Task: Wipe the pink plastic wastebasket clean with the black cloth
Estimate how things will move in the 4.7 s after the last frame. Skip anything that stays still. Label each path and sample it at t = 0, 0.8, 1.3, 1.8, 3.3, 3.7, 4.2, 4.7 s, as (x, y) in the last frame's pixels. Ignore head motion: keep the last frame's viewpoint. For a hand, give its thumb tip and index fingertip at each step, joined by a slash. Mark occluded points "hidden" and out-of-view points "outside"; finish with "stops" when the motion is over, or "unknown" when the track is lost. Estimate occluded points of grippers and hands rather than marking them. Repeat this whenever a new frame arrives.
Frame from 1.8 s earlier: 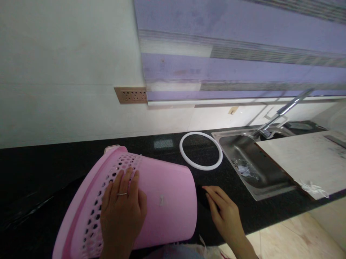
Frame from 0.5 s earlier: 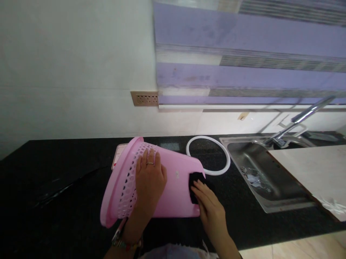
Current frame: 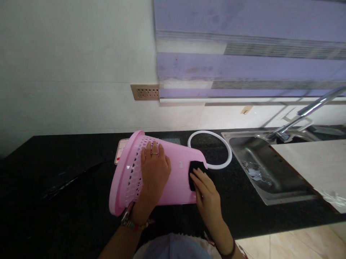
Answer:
black cloth: (197, 173) (189, 170) (192, 172) (189, 170) (196, 169) (193, 167) (190, 168) (193, 171)
right hand: (199, 186)/(189, 175) (193, 181)/(180, 172) (192, 181)/(179, 173) (192, 181)/(181, 173) (196, 180)/(187, 172) (193, 177)/(183, 169) (190, 176)/(181, 170) (192, 178)/(183, 171)

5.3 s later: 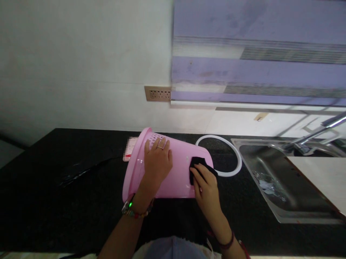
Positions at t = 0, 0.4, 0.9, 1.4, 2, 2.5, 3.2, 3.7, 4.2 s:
pink plastic wastebasket: (168, 168) (168, 167) (167, 166) (167, 166) (167, 166) (165, 169) (171, 169) (168, 179) (167, 180)
black cloth: (200, 168) (196, 168) (187, 167) (187, 171) (197, 171) (191, 166) (210, 169) (199, 179) (199, 179)
left hand: (168, 149)/(170, 141) (167, 147)/(169, 140) (167, 148)/(169, 140) (166, 147)/(169, 140) (167, 147)/(170, 140) (166, 144)/(172, 140) (173, 143)/(174, 139) (172, 146)/(176, 145) (172, 147)/(176, 147)
right hand: (196, 180)/(188, 169) (190, 179)/(184, 165) (183, 180)/(181, 165) (183, 182)/(179, 168) (190, 182)/(189, 167) (186, 178)/(182, 163) (203, 178)/(202, 162) (196, 191)/(187, 176) (196, 191)/(188, 176)

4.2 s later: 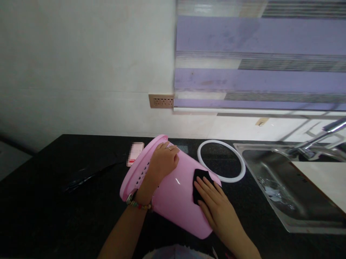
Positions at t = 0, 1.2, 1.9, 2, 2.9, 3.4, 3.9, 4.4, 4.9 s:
pink plastic wastebasket: (171, 185) (170, 187) (173, 180) (173, 178) (172, 177) (170, 178) stops
black cloth: (203, 184) (192, 187) (211, 185) (204, 176) (203, 172) (202, 176) (202, 179) (206, 179) (209, 174)
left hand: (175, 152)/(179, 152) (172, 154)/(175, 148) (176, 148)/(176, 144) stops
right hand: (200, 196)/(191, 180) (190, 202)/(181, 186) (204, 197)/(202, 179) (198, 188)/(196, 171) (199, 187)/(197, 171) (198, 191)/(194, 174) (199, 191)/(194, 174) (200, 187)/(196, 170) (203, 185)/(201, 168)

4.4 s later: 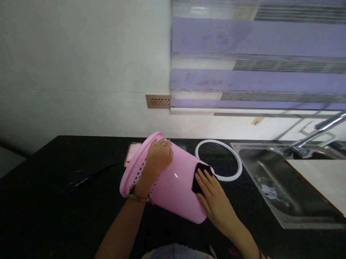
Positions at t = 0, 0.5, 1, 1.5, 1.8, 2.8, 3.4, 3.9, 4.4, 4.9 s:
black cloth: (203, 177) (206, 172) (199, 176) (204, 173) (206, 175) (205, 175) (205, 169) (207, 174) (197, 174) (200, 179)
right hand: (197, 186)/(193, 169) (200, 183)/(197, 167) (196, 188)/(193, 170) (199, 187)/(195, 169) (202, 189)/(198, 170) (198, 186)/(199, 166) (202, 177)/(200, 162) (199, 187)/(196, 170) (192, 188)/(190, 170) (196, 189)/(193, 172)

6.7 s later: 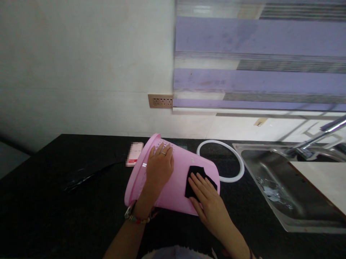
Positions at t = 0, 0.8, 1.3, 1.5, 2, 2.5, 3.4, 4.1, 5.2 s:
black cloth: (198, 181) (200, 173) (199, 167) (193, 172) (193, 167) (185, 175) (189, 165) stops
left hand: (171, 152)/(174, 146) (172, 152)/(174, 145) (168, 158)/(170, 148) (167, 156)/(170, 146) (167, 158)/(169, 148) (166, 158)/(169, 148) (165, 159)/(169, 149) stops
right hand: (190, 191)/(185, 174) (192, 185)/(188, 169) (191, 176)/(188, 163) (188, 180)/(182, 166) (189, 177)/(181, 165) (186, 184)/(174, 172) (186, 174)/(176, 163) (184, 169)/(175, 159) (186, 173)/(176, 162)

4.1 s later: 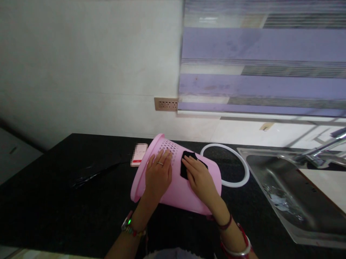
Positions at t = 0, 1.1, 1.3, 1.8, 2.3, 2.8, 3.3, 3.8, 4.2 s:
pink plastic wastebasket: (175, 176) (176, 176) (176, 178) (175, 175) (177, 171) (179, 163) (178, 158) (177, 157) (176, 169)
black cloth: (191, 165) (192, 167) (190, 175) (209, 176) (214, 185) (212, 172) (213, 162) (211, 180) (229, 204)
left hand: (168, 164)/(173, 154) (169, 164)/(173, 154) (169, 165)/(173, 155) (170, 163)/(173, 154) (177, 155)/(175, 146) (182, 140)/(180, 139) (185, 135)/(181, 135) (184, 136)/(180, 136) (188, 146)/(185, 145)
right hand: (188, 172)/(179, 162) (190, 176)/(180, 165) (189, 180)/(178, 170) (207, 184)/(199, 171) (209, 196)/(209, 181) (209, 181)/(209, 166) (211, 169)/(210, 156) (213, 192)/(212, 177) (232, 209)/(238, 195)

